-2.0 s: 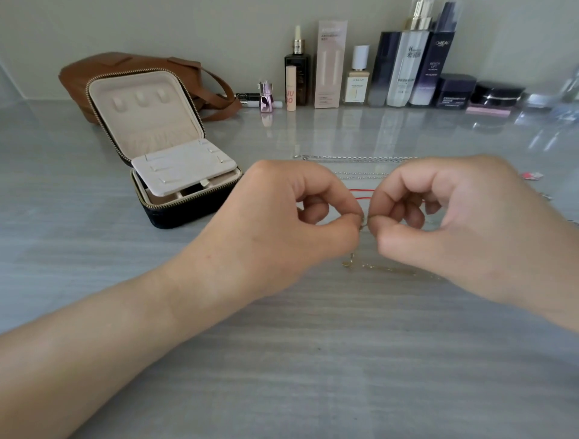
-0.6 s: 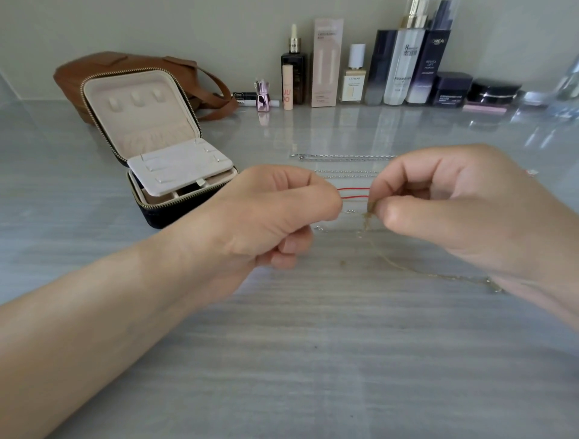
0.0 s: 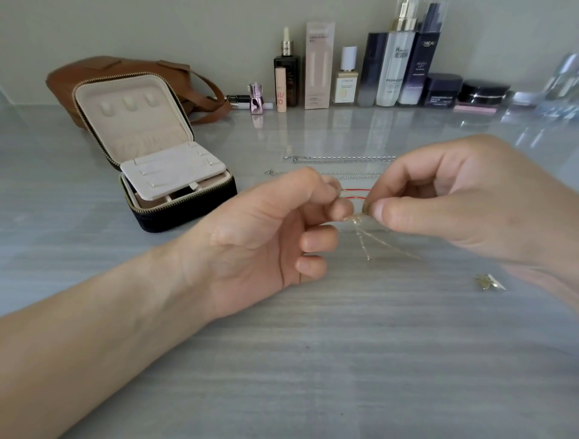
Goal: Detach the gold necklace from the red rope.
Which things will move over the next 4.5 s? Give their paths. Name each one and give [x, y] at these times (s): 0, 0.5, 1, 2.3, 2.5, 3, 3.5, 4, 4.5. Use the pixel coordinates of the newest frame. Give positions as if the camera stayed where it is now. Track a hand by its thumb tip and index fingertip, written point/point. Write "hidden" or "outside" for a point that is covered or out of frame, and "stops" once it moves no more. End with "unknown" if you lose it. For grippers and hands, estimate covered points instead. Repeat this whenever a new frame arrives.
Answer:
thin gold necklace with pendant: [361, 226] [366, 213] [364, 211] [368, 219] [381, 227] [389, 246] [373, 248] [366, 249] [433, 232]
left hand: [337, 206]/[333, 197] [367, 214]/[356, 213] [339, 194]/[353, 199] [337, 157]/[345, 164] [379, 212]/[371, 206] [373, 241]/[372, 244] [384, 269]/[365, 265] [368, 253]/[360, 255] [356, 175]/[336, 218]
right hand: [369, 220]/[347, 206] [395, 194]/[418, 195] [377, 197]/[391, 190] [422, 157]/[408, 172] [407, 155]/[390, 172] [377, 185]/[387, 193] [371, 184]/[379, 196] [367, 189]/[379, 201] [427, 146]/[421, 157]

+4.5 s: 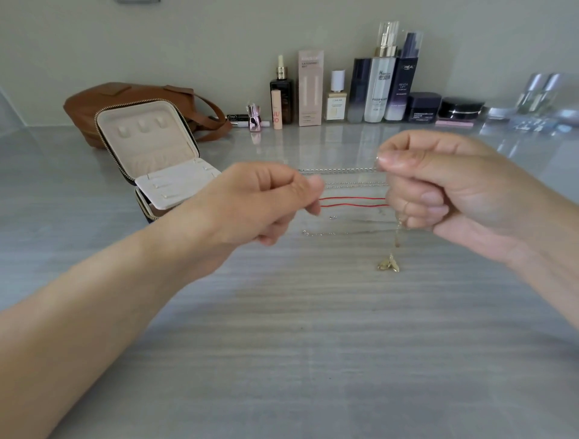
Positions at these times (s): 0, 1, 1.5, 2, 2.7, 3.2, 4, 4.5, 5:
thin gold necklace with pendant: [398, 226] [352, 280] [344, 220] [326, 190] [263, 123] [295, 155] [297, 160] [304, 144] [315, 146]
left hand: [336, 183]/[323, 218] [318, 255]/[303, 244] [357, 212]/[364, 213] [315, 164]/[332, 171] [262, 85]/[272, 107] [264, 87]/[255, 121] [294, 146]/[315, 160] [291, 125]/[316, 146] [303, 123]/[326, 141]
right hand: [389, 159]/[388, 168] [369, 275]/[383, 261] [372, 190]/[360, 183] [337, 117]/[327, 121] [301, 50]/[279, 58] [329, 83]/[308, 93] [319, 42]/[303, 50] [357, 9]/[345, 14] outside

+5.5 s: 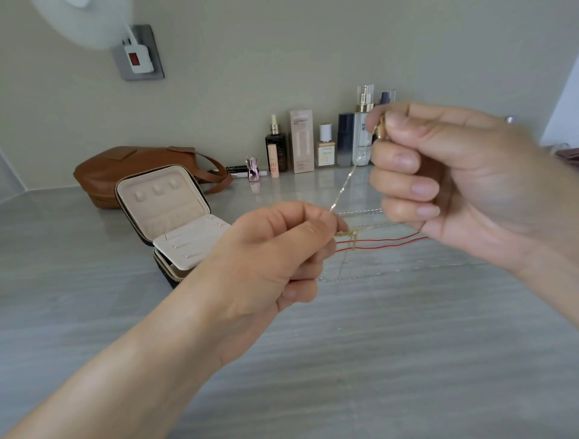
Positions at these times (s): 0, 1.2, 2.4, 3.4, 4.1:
thin gold necklace with pendant: [344, 222] [358, 230] [338, 202] [347, 210] [355, 258]
left hand: [345, 224]/[352, 244] [381, 275]/[390, 276] [367, 240]/[345, 242] [347, 231]/[363, 234] [352, 255]/[378, 256]
right hand: [396, 119]/[376, 124] [380, 92]/[378, 98] [367, 84]/[361, 90] [370, 168]/[353, 153] [360, 277]/[348, 258]

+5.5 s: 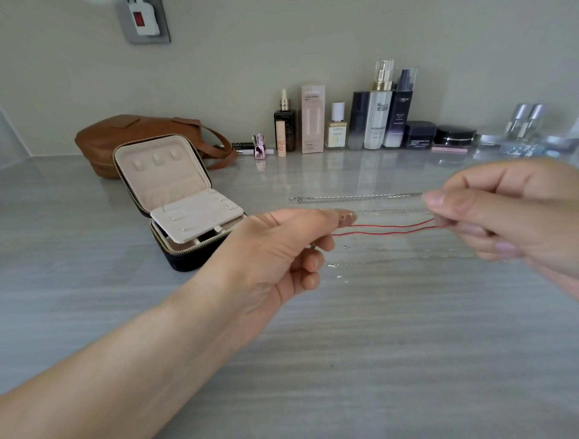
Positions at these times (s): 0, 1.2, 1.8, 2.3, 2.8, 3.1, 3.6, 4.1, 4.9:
thin gold necklace with pendant: [353, 219] [345, 235] [329, 259] [330, 250] [366, 228] [367, 214] [360, 177] [421, 161] [357, 218]
left hand: [351, 222]/[364, 228] [347, 218]/[371, 223] [347, 213]/[369, 221] [346, 211]/[367, 224] [365, 246]/[377, 263] [328, 203]/[336, 220] [335, 233]/[353, 228] [299, 218]/[311, 222] [371, 220]/[356, 205]
right hand: [421, 214]/[422, 227] [337, 278]/[328, 251] [330, 270]/[343, 259] [343, 253]/[310, 243] [392, 182]/[390, 144] [385, 186]/[397, 133] [398, 175]/[364, 119] [454, 111]/[402, 110] [383, 204]/[330, 184]

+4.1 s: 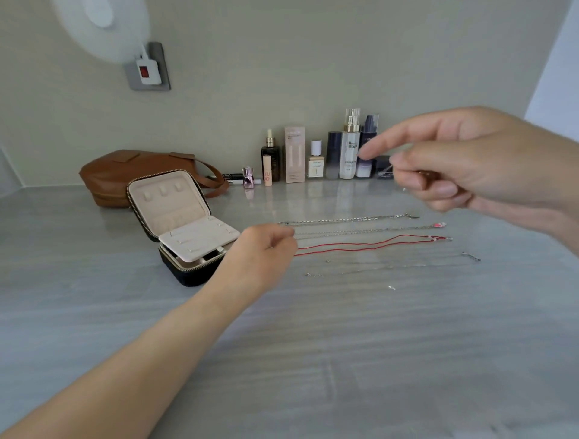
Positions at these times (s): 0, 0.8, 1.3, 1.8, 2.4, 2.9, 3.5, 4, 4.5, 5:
thin gold necklace with pendant: [375, 195] [331, 236] [316, 253] [316, 257] [322, 240] [327, 235] [317, 241] [320, 218] [339, 238] [356, 211]
left hand: [288, 238]/[298, 241] [343, 236]/[331, 226] [309, 222]/[306, 241] [310, 216]/[324, 236] [324, 212]/[343, 224] [336, 229]/[342, 238] [337, 219]/[347, 231] [311, 197]/[321, 214] [314, 205]/[358, 251] [342, 224]/[350, 256]
right hand: [391, 164]/[357, 163] [351, 225]/[312, 211] [322, 230]/[315, 221] [302, 225]/[323, 230] [331, 210]/[333, 216] [334, 206]/[330, 195] [333, 190]/[330, 188] [323, 191]/[326, 194] [333, 188]/[336, 195] [392, 143]/[387, 142]

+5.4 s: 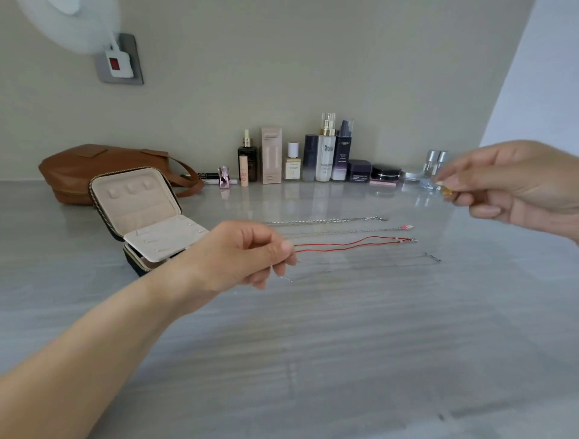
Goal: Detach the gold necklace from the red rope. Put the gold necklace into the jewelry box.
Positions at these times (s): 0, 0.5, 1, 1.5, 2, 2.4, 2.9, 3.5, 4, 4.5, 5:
thin gold necklace with pendant: [362, 223] [342, 292] [333, 295] [342, 296] [359, 254] [323, 261] [178, 210] [147, 225] [146, 227] [137, 218] [121, 214]
black zippered jewelry box with beige lining: [149, 220] [149, 220] [149, 220] [149, 220] [149, 220] [149, 220] [149, 220] [161, 254] [173, 263] [173, 263] [183, 267]
left hand: [295, 247]/[296, 266] [265, 290]/[265, 297] [270, 255]/[273, 260] [286, 236]/[300, 244] [323, 199]/[370, 248] [337, 239]/[346, 254] [195, 179]/[201, 189] [166, 195]/[175, 206] [169, 208]/[173, 219] [147, 206]/[144, 210] [131, 218]/[133, 219]
right hand: [444, 190]/[435, 191] [415, 275]/[409, 275] [409, 272]/[410, 269] [339, 293]/[352, 297] [358, 225]/[364, 226] [360, 216]/[360, 210] [198, 256]/[189, 237] [183, 309]/[153, 273] [159, 178]/[151, 193] [143, 197]/[145, 208] [103, 189]/[112, 194]

